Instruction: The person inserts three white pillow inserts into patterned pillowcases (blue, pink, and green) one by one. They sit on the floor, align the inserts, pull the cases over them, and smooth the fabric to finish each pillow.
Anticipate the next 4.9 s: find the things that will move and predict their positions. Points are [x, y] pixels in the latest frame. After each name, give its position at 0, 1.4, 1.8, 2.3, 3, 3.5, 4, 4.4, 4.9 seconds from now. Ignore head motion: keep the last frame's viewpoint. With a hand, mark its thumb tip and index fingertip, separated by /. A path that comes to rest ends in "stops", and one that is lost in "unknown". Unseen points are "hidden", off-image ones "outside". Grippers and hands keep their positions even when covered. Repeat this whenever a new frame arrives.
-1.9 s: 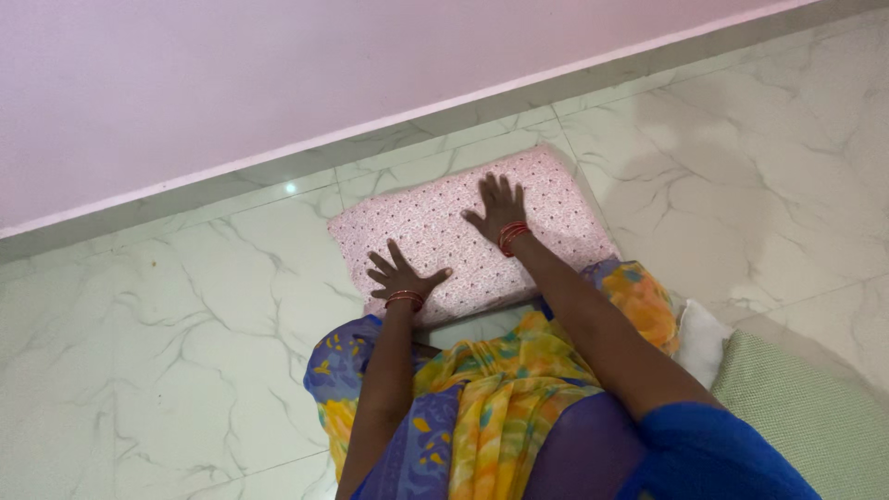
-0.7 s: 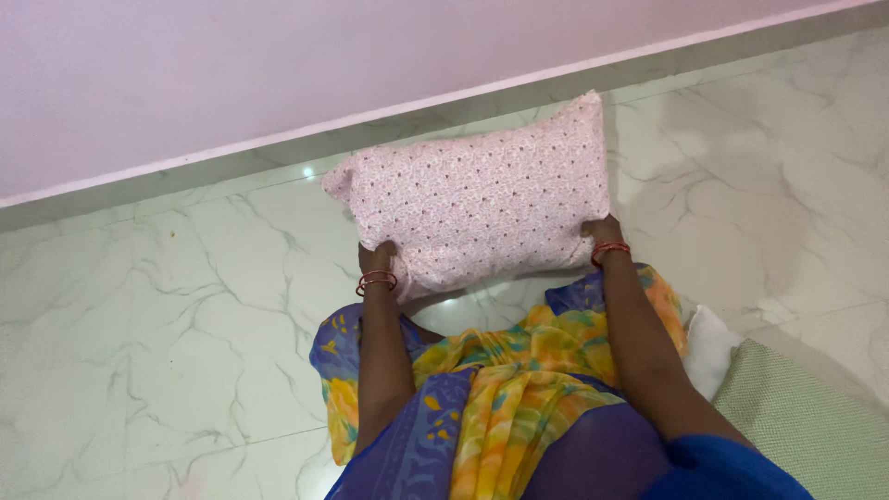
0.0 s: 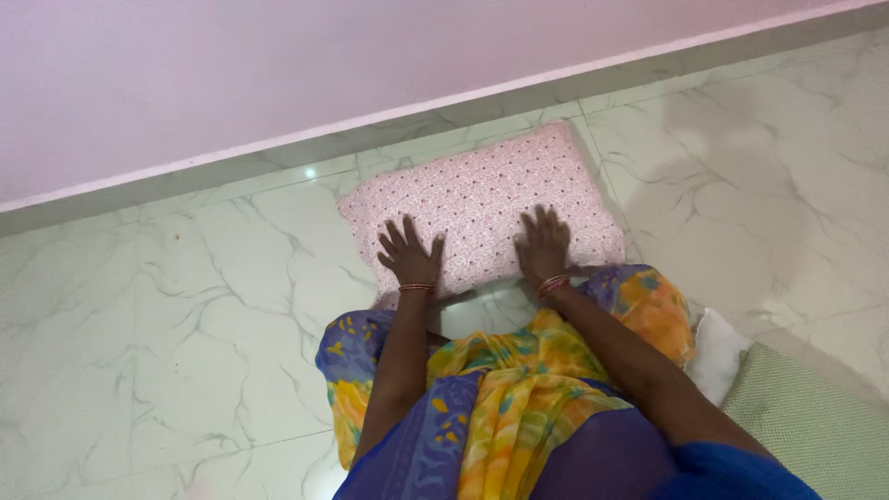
pink floral pillow: [479, 211] [482, 229] stops
left hand: [440, 240]/[406, 217] [453, 261]/[425, 237] [456, 265]/[413, 224] [458, 265]/[414, 224] [526, 261]/[494, 221] [463, 242]/[432, 216] [433, 244]/[381, 239] stops
right hand: [516, 242]/[524, 215] [551, 203]/[575, 196] [451, 253]/[461, 217] [496, 194]/[519, 168] [556, 219]/[584, 199] [553, 220]/[580, 198] [533, 212]/[560, 191] [441, 248]/[447, 208] [537, 208]/[572, 183]

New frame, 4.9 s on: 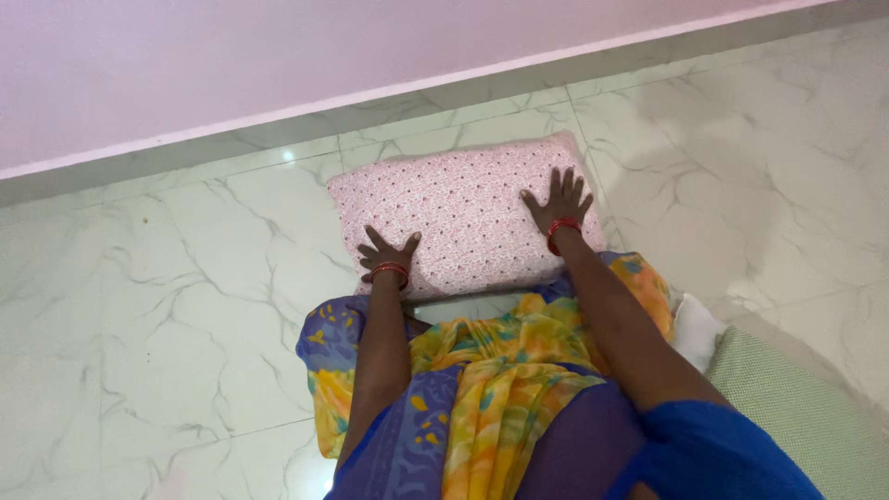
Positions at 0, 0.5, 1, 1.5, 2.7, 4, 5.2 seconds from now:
pink floral pillow: [467, 219] [467, 219] [467, 219] [553, 178] [802, 239] stops
white pillow insert: [781, 406] [781, 406] [781, 406] [781, 406] [818, 467] [485, 201] [467, 193]
green checked pillowcase: [802, 417] [802, 417] [802, 417] [802, 417] [838, 479] [461, 222] [460, 200]
left hand: [421, 236]/[365, 227] [417, 233]/[363, 226] [413, 231]/[363, 223] [378, 220]/[379, 220] [381, 227]/[384, 226] [368, 226]/[355, 230] [312, 353]/[320, 350]
right hand: [523, 194]/[558, 169] [482, 250]/[502, 209] [456, 283]/[435, 263] [537, 218]/[523, 196] [689, 346]/[702, 330] [463, 170]/[486, 135] [558, 162]/[574, 151]

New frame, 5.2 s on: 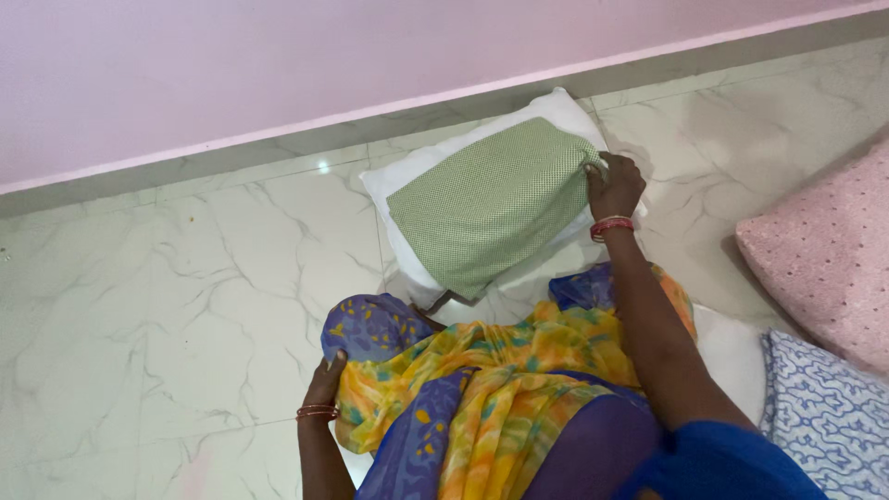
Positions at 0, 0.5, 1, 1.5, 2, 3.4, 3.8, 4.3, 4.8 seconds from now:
green checked pillowcase: [492, 204] [476, 209] [476, 209] [486, 209] [505, 209] [495, 225] [518, 220] [521, 222] [508, 224]
left hand: [341, 349]/[347, 347] [340, 341]/[347, 345] [334, 273]/[321, 272] [418, 229]/[365, 218] [436, 237]/[394, 236] [406, 225]/[392, 209] [449, 259]/[442, 235] [473, 264]/[467, 254] [425, 241]/[422, 239]
right hand: [589, 170]/[606, 159] [581, 228]/[590, 228] [581, 283]/[569, 252] outside outside [596, 393]/[594, 383] [500, 260]/[496, 259] [493, 248]/[484, 268] [503, 249]/[496, 269]

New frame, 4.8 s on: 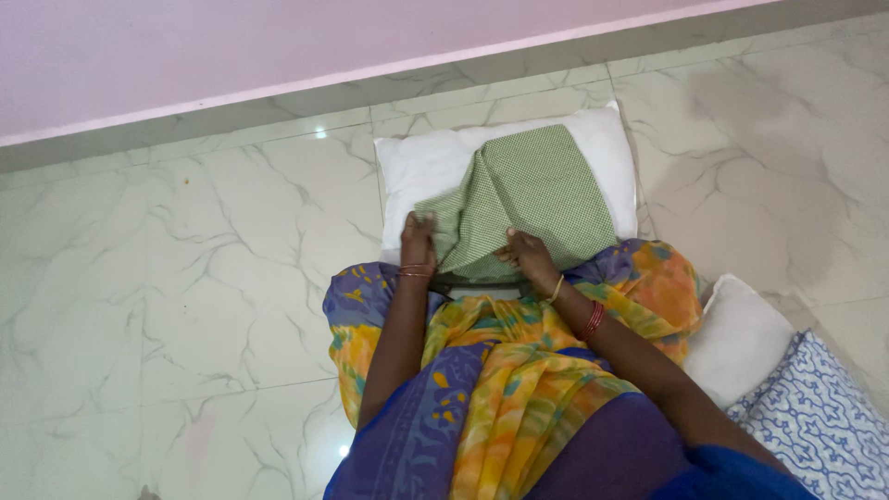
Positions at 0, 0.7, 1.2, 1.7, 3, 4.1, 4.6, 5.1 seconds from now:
white pillow insert: [508, 194] [508, 194] [508, 194] [508, 194] [522, 193] [656, 188] stops
green checked pillowcase: [517, 203] [508, 209] [541, 231] [454, 188] [304, 190] [299, 198] [316, 193] [379, 190]
left hand: [430, 219]/[426, 217] [437, 226]/[434, 213] [489, 255]/[481, 235] [314, 183]/[312, 162] [395, 181]/[363, 170] [386, 236]/[350, 229] [440, 214]/[417, 189] [456, 258]/[442, 234]
right hand: [510, 230]/[502, 249] [520, 274]/[522, 248] [543, 255]/[536, 225] [517, 211]/[536, 164] [471, 266]/[446, 224] [598, 219]/[592, 177] [594, 221]/[588, 179] [575, 233]/[569, 188]

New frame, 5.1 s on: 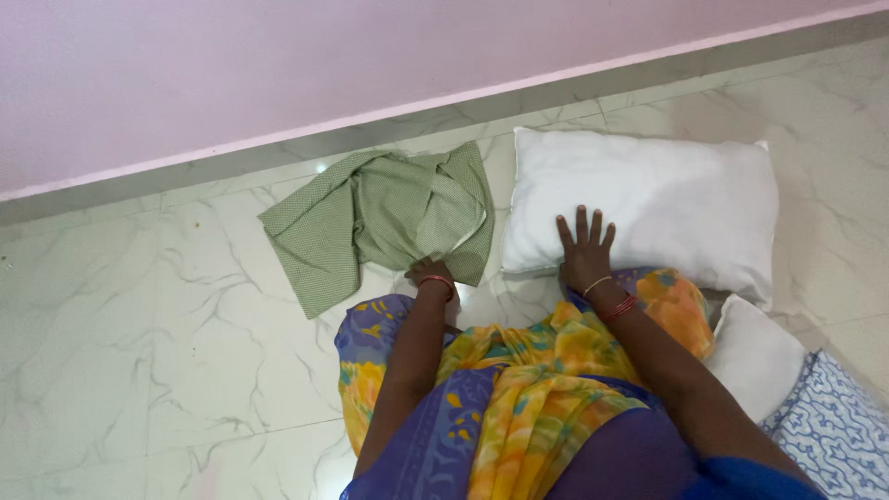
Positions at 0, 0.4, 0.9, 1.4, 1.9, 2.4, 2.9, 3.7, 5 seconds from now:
white pillow insert: [642, 211] [638, 212] [586, 204] [567, 231] [574, 229] [604, 218] [614, 220] [604, 221] [566, 224]
green checked pillowcase: [378, 222] [392, 241] [386, 247] [378, 241] [378, 241] [392, 242] [396, 249] [396, 253] [402, 254]
left hand: [454, 286]/[440, 263] [493, 294]/[485, 273] [452, 229]/[459, 232] [467, 261]/[469, 237] [479, 276]/[489, 259] [472, 289]/[472, 268] [473, 286]/[466, 274] [444, 240]/[435, 236] [493, 243]/[493, 231]
right hand: [569, 260]/[561, 217] [563, 245]/[559, 210] [573, 226]/[570, 207] [527, 288]/[514, 245] [512, 298]/[498, 241] [526, 235]/[526, 204] [547, 222]/[558, 206] [530, 247]/[534, 217] [501, 277]/[498, 260]

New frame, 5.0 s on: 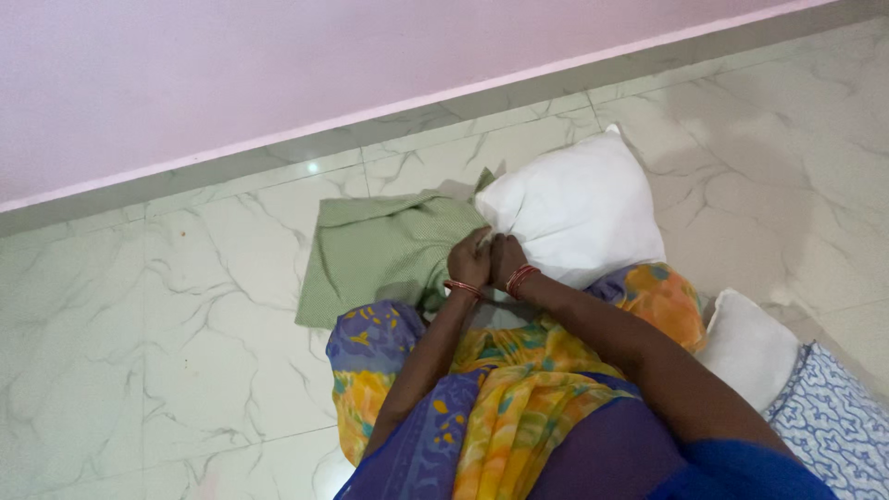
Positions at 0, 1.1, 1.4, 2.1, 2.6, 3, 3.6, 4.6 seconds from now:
white pillow insert: [556, 218] [542, 232] [544, 236] [537, 251] [536, 227] [527, 216] [507, 192] [477, 264]
green checked pillowcase: [392, 256] [398, 260] [388, 257] [386, 257] [422, 251] [420, 234] [399, 211] [382, 181]
left hand: [484, 240]/[483, 228] [481, 267]/[448, 242] [467, 257]/[439, 238] [466, 216]/[463, 205] [536, 236]/[531, 226] [515, 263]/[515, 257] [478, 264]/[451, 248] [426, 229]/[421, 205]
right hand: [493, 273]/[490, 257] [504, 212]/[514, 161] [495, 233]/[510, 201] [502, 300]/[492, 262] [495, 261]/[499, 235] [532, 278]/[531, 240] [543, 198]/[538, 189] [464, 252]/[458, 215]

